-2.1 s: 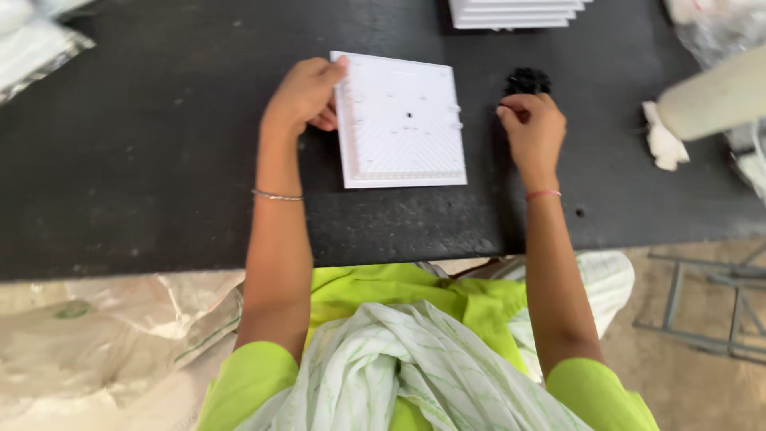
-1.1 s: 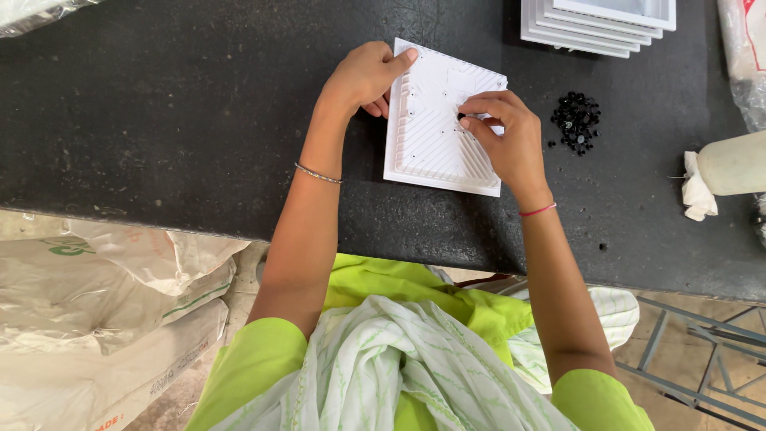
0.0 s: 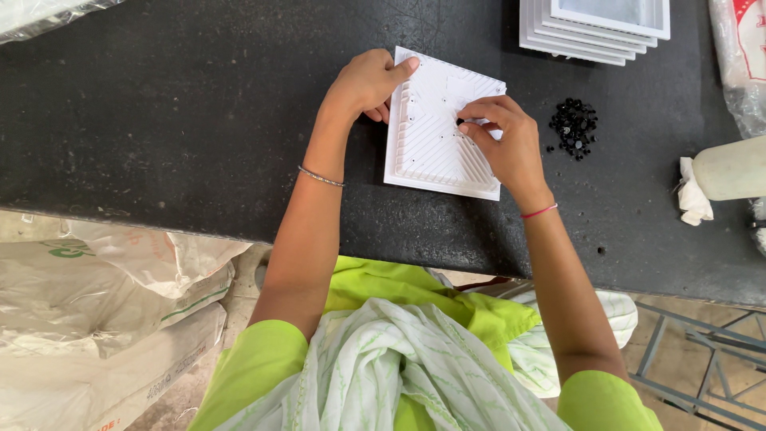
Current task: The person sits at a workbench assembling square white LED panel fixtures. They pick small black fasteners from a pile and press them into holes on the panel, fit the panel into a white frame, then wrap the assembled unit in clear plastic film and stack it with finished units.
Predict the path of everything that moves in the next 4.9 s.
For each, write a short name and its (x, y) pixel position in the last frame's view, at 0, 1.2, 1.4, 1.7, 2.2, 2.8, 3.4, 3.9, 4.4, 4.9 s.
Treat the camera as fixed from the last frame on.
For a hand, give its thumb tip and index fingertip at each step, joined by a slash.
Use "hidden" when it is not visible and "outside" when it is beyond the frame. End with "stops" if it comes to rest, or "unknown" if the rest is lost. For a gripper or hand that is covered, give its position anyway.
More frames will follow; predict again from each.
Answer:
square white panel housing: (446, 123) (442, 125) (417, 116) (426, 86) (434, 74) outside outside outside outside outside
small black plug: (460, 122) (478, 124) (481, 124) (485, 125) hidden hidden hidden hidden hidden hidden
left hand: (414, 59)/(394, 85) (427, 65)/(420, 78) (418, 67)/(421, 73) (430, 61)/(434, 66) (510, 68)/(503, 35) (403, 11)/(421, 12) (414, 2)/(437, 11) (420, 18)/(444, 26) (409, 21)/(431, 31) (416, 38)/(423, 37)
right hand: (462, 128)/(461, 112) (483, 127)/(493, 71) (530, 116)/(570, 83) (579, 153)/(570, 133) (640, 214)/(652, 200) (683, 41)/(674, 28) (661, 38)/(653, 31) (654, 49)/(649, 38) (623, 87)/(649, 49) (535, 274)/(539, 254)

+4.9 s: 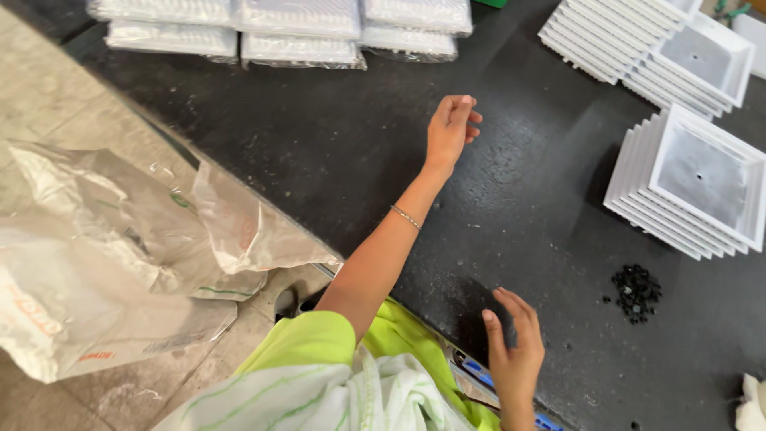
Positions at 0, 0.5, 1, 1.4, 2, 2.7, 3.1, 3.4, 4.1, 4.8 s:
square white panel housing: hidden hidden outside outside (365, 71) (544, 336) (602, 387) (579, 383) (573, 353) (566, 368)
square white panel housing: hidden hidden hidden hidden (369, 83) (527, 323) (615, 344) (586, 335) (579, 316) (578, 310)
clear plastic bag: hidden hidden outside outside (363, 71) (535, 313) (586, 349) (568, 342) (565, 320) (560, 318)
left hand: (467, 100)/(473, 104) (317, 19)/(279, 32) outside outside (300, 91)/(295, 72) (467, 281)/(470, 246) (564, 343)/(574, 277) (577, 339)/(580, 291) (571, 319)/(564, 282) (550, 314)/(569, 308)
right hand: (488, 310)/(498, 294) (522, 330)/(531, 320) (516, 298)/(524, 287) (503, 296)/(510, 286) (484, 320)/(494, 307) (561, 386)/(623, 337) (594, 371)/(658, 309) (607, 357)/(597, 301) (587, 318)/(596, 289) (602, 312)/(600, 310)

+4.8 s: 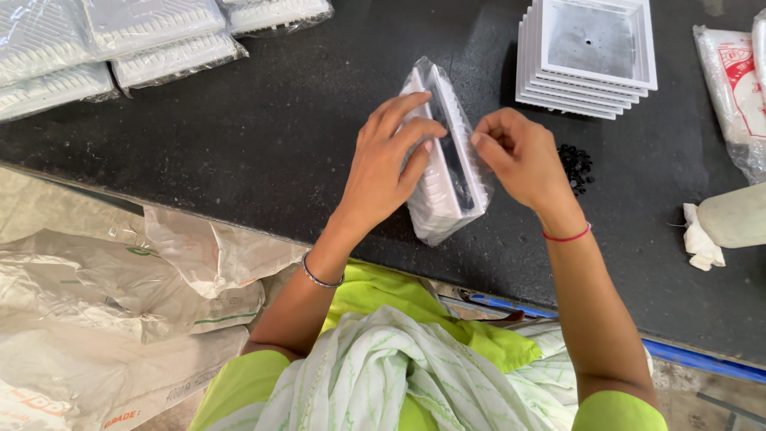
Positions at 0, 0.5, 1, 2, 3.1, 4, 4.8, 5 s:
square white panel housing: (431, 165) (443, 167) (440, 179) (446, 202) (445, 171) (487, 188) (486, 122) (465, 120)
square white panel housing: (460, 144) (468, 142) (472, 154) (472, 154) hidden hidden hidden hidden
clear plastic bag: (445, 153) (458, 154) (471, 160) (486, 172) (449, 171) (372, 160) (32, 246) (76, 224)
left hand: (427, 146)/(437, 134) (445, 148)/(450, 134) (449, 149)/(443, 140) (459, 47)/(453, 54) unknown
right hand: (479, 139)/(481, 140) (497, 149)/(502, 145) (519, 161)/(524, 155) (533, 167)/(523, 156) (471, 170)/(482, 150) (534, 199)/(522, 194) (549, 117)/(508, 123) (516, 115)/(495, 126)

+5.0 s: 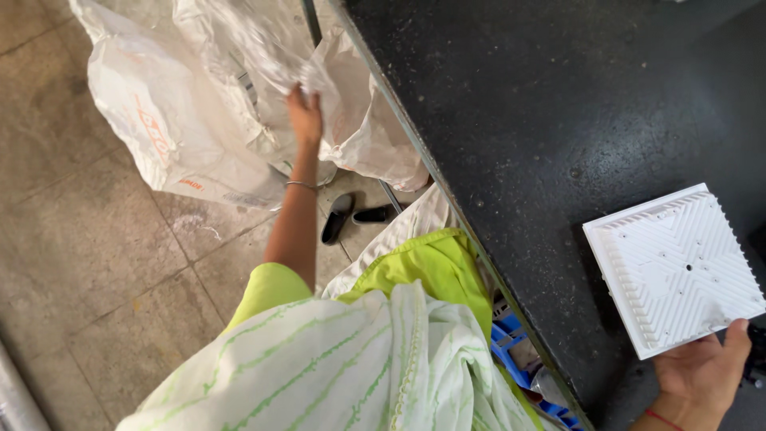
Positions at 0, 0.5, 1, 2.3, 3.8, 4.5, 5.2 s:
square white panel housing: (677, 269) (646, 229) (606, 208) (590, 159) (600, 174) (600, 160) (597, 162)
small black plug: hidden hidden hidden hidden (670, 205) (621, 144) (612, 154)
left hand: (316, 80)/(294, 66) (353, 76)/(340, 84) (243, 2)/outside (583, 81)/(611, 67) (598, 88)/(610, 81) (600, 75)/(610, 67) (595, 77)/(606, 69)
right hand: (746, 325)/(696, 296) (696, 273)/(675, 248) (668, 262)/(640, 242) (636, 246)/(648, 228) (662, 214)/(678, 207) (621, 152)/(630, 138) (617, 157)/(674, 104)

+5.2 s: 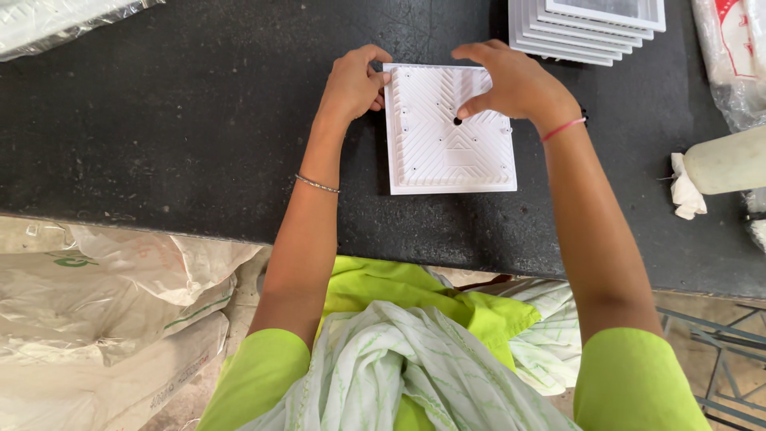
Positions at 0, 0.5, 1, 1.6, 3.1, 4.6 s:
square white panel housing: (451, 127) (456, 122) (460, 130) (487, 126) outside hidden
small black plug: (457, 121) (461, 122) (465, 124) (496, 121) hidden hidden
left hand: (388, 75)/(388, 61) (393, 69)/(393, 56) (385, 56)/(379, 66) (411, 64)/(411, 71) (370, 4)/outside (363, 42)/(371, 23)
right hand: (463, 120)/(458, 53) (466, 121)/(457, 54) (488, 106)/(509, 52) (564, 134)/(539, 139) (617, 4)/outside (554, 159)/(552, 149)

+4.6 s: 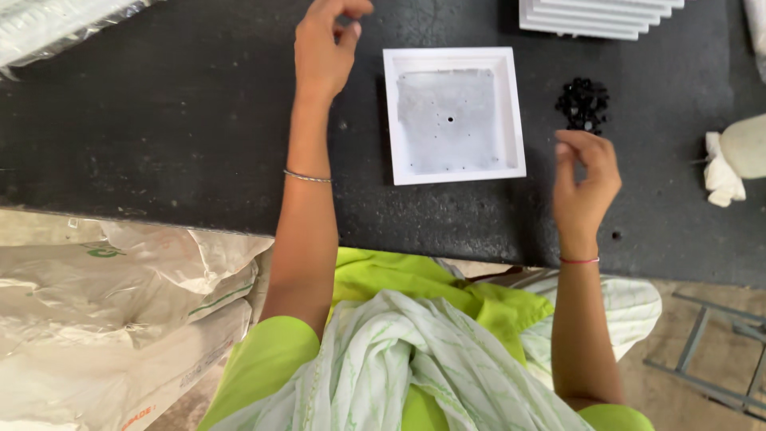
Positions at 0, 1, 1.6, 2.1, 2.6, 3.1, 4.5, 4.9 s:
square white panel housing: (452, 116) (444, 122) (501, 80) (434, 74) (423, 91) (417, 104) (418, 110) (417, 110)
small black plug: hidden hidden hidden hidden (542, 144) (536, 152) (427, 107) (425, 106)
left hand: (357, 31)/(363, 10) (380, 111)/(392, 100) (397, 50)/(398, 55) (362, 36)/(373, 51) (363, 62)/(371, 55) (374, 54)/(361, 59) (393, 67)/(365, 79) (391, 67)/(364, 81)
right hand: (559, 147)/(556, 137) (522, 173)/(516, 165) (647, 130)/(625, 123) (561, 137)/(562, 128) (553, 143)/(557, 135) (541, 157)/(547, 149) (432, 112)/(427, 96) (429, 112)/(425, 98)

